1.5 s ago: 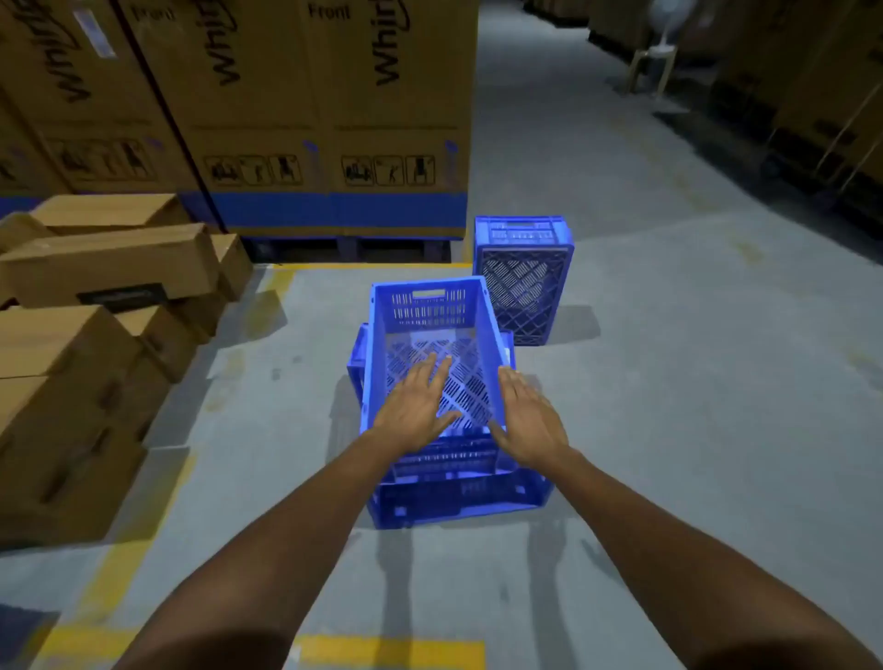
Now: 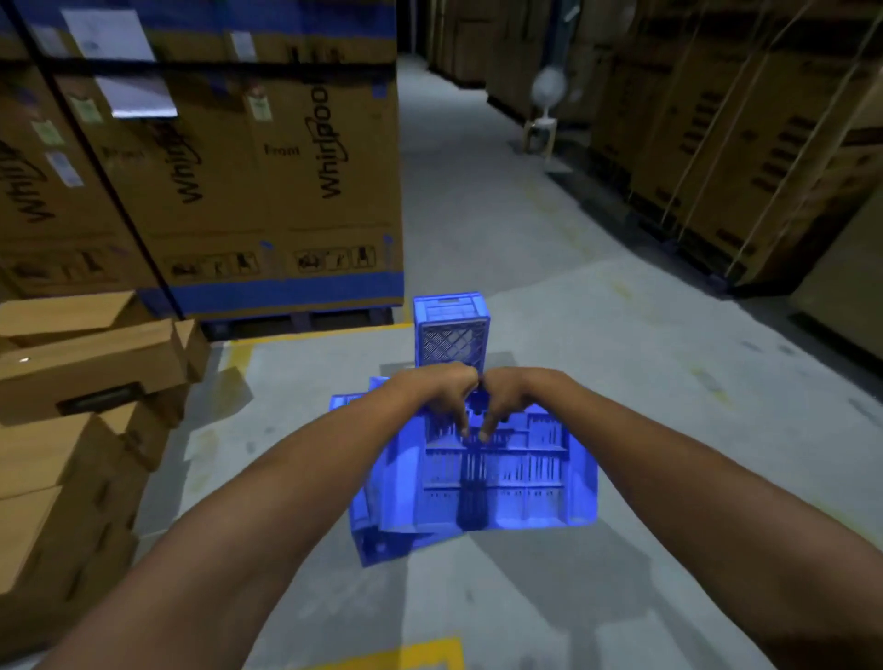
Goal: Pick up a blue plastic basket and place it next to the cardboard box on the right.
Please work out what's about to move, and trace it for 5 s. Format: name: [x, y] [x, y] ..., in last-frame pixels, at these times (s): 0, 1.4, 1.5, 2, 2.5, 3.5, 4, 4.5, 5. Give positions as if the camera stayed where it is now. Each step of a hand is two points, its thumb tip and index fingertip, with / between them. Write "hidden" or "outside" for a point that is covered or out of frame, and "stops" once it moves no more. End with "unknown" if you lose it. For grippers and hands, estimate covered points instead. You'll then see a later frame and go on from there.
blue plastic basket: [486, 463] [846, 316] [853, 306] outside outside outside outside [873, 355] [847, 376]
left hand: [465, 438]/[460, 407] outside outside outside outside outside outside [860, 362]/[857, 358] [835, 381]/[834, 378]
right hand: [485, 441]/[491, 419] outside outside outside outside outside outside outside [867, 400]/[868, 400]

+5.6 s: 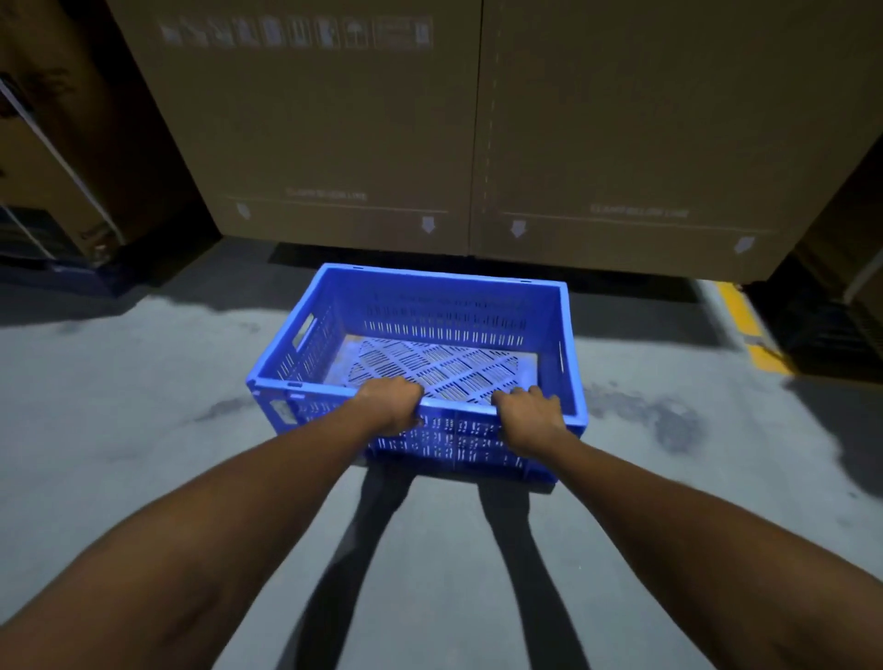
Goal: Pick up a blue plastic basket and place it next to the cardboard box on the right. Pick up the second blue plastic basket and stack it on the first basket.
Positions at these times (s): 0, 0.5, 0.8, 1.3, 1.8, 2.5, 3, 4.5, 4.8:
left hand: [420, 419]/[408, 404] [437, 110]/[421, 67] unknown
right hand: [508, 428]/[502, 406] [503, 180]/[528, 72] unknown

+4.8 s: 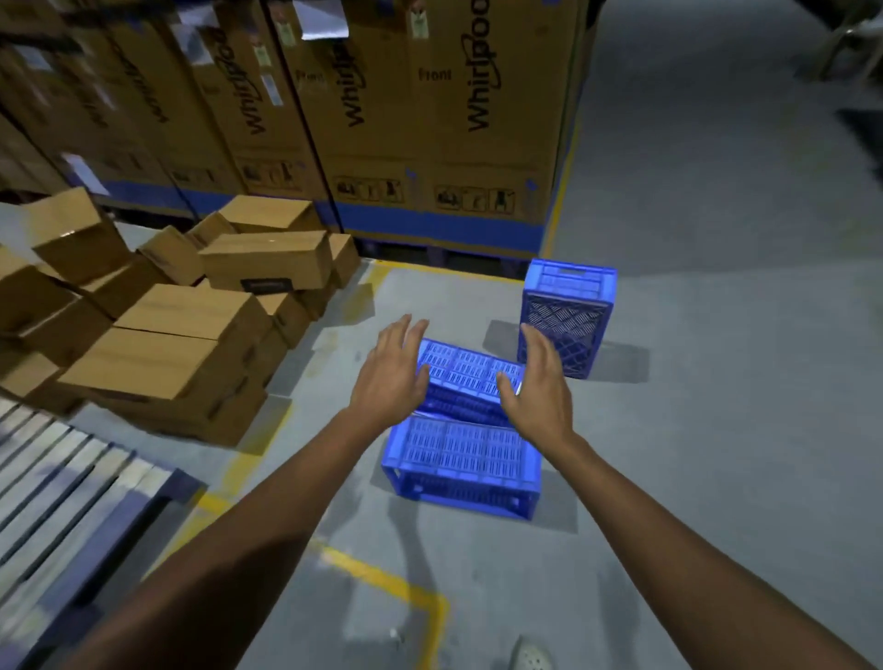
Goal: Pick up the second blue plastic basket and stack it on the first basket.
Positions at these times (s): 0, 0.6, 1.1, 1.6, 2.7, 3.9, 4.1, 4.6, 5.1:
blue plastic basket: [464, 464] [464, 464] [464, 464] [465, 463] [461, 527] [554, 348] [617, 329] [805, 325] outside
left hand: [424, 365]/[419, 320] [392, 396]/[401, 365] [427, 424]/[431, 399] [450, 473]/[452, 445] [458, 461]/[453, 470] [573, 335]/[603, 316] [636, 328]/[650, 306] [785, 312]/[801, 292] outside
right hand: [504, 373]/[526, 330] [461, 419]/[478, 384] [465, 440]/[476, 411] [476, 482]/[479, 460] [479, 498]/[486, 485] [620, 386]/[672, 379] [707, 362]/[768, 356] outside outside

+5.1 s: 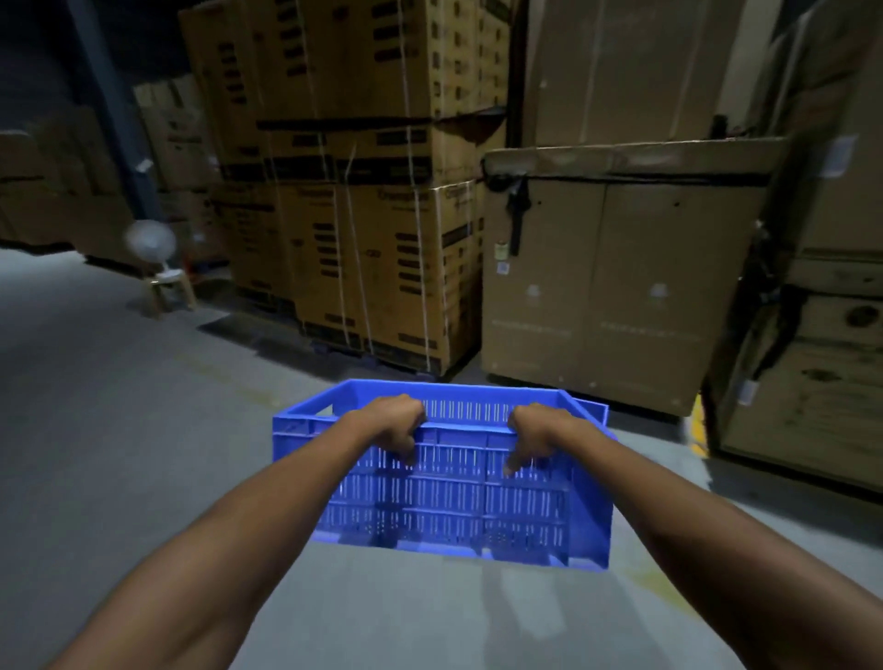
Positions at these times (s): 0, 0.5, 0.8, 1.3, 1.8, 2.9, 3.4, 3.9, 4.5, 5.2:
blue plastic basket: [444, 474] [517, 378] [532, 331] [518, 302] [514, 298] [505, 369] [502, 375] [510, 378] [532, 385] [559, 393]
left hand: [411, 466]/[403, 438] [501, 372]/[499, 357] [524, 333]/[519, 320] [516, 304]/[516, 296] [510, 302]/[513, 301] [502, 385]/[504, 384] [497, 386]/[500, 387] [505, 390]/[509, 391] [529, 394]/[531, 396] [557, 402]/[560, 402]
right hand: [503, 475]/[524, 451] [551, 379]/[562, 369] [561, 337]/[571, 328] [550, 310]/[554, 305] [536, 308]/[537, 307] [523, 387]/[520, 387] [518, 390]/[514, 388] [528, 392]/[525, 392] [550, 402]/[550, 400] [581, 410]/[581, 409]

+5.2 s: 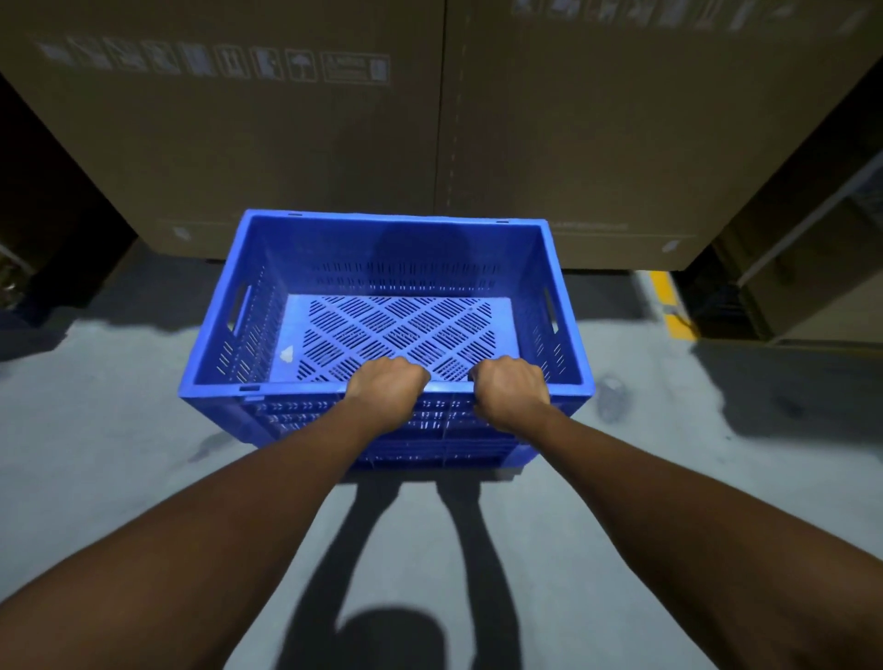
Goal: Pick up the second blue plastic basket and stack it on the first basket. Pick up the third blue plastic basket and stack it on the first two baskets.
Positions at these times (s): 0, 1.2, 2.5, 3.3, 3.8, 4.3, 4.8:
left hand: [393, 387]/[405, 392] [348, 409]/[336, 378] [286, 225]/[197, 49] unknown
right hand: [482, 396]/[479, 386] [487, 395]/[487, 380] [286, 229]/[414, 52] unknown

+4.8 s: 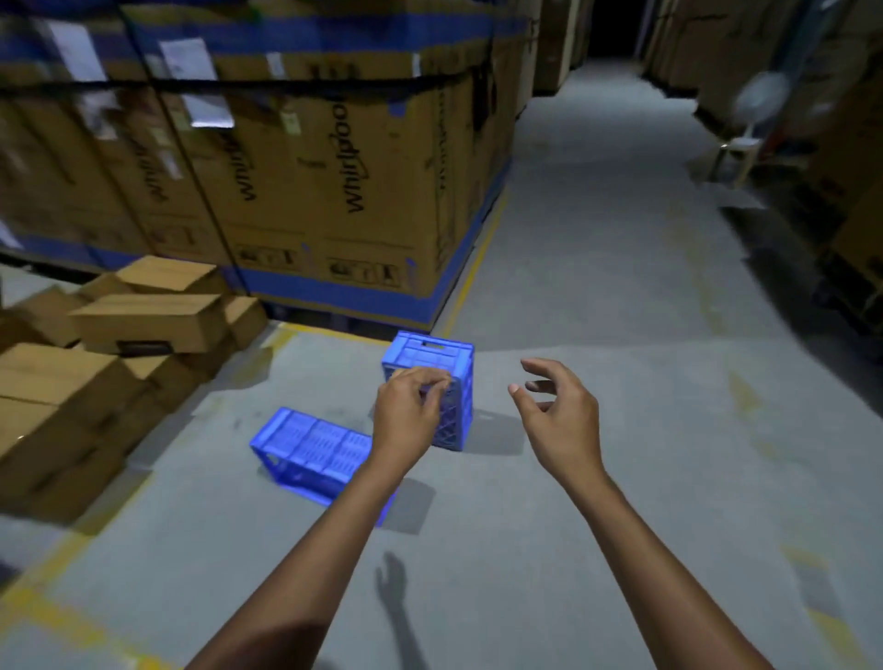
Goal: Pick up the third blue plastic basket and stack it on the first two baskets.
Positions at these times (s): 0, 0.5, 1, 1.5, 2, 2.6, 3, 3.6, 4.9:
blue plastic basket: [324, 463] [324, 463] [324, 463] [324, 463] [324, 463] [324, 463] [326, 456] [319, 474] [199, 354]
left hand: [440, 386]/[448, 383] [98, 398]/[111, 401] [65, 353]/[74, 354] [139, 359]/[148, 348] [213, 412]/[223, 404] [287, 470]/[297, 442] [286, 460]/[297, 449] [283, 461]/[297, 454] [201, 314]/[221, 311]
right hand: [515, 388]/[522, 363] [173, 390]/[179, 370] [125, 343]/[129, 326] [167, 376]/[191, 343] [249, 433]/[265, 406] [305, 481]/[315, 451] [316, 479]/[317, 453] [321, 484]/[321, 472] [168, 303]/[185, 292]

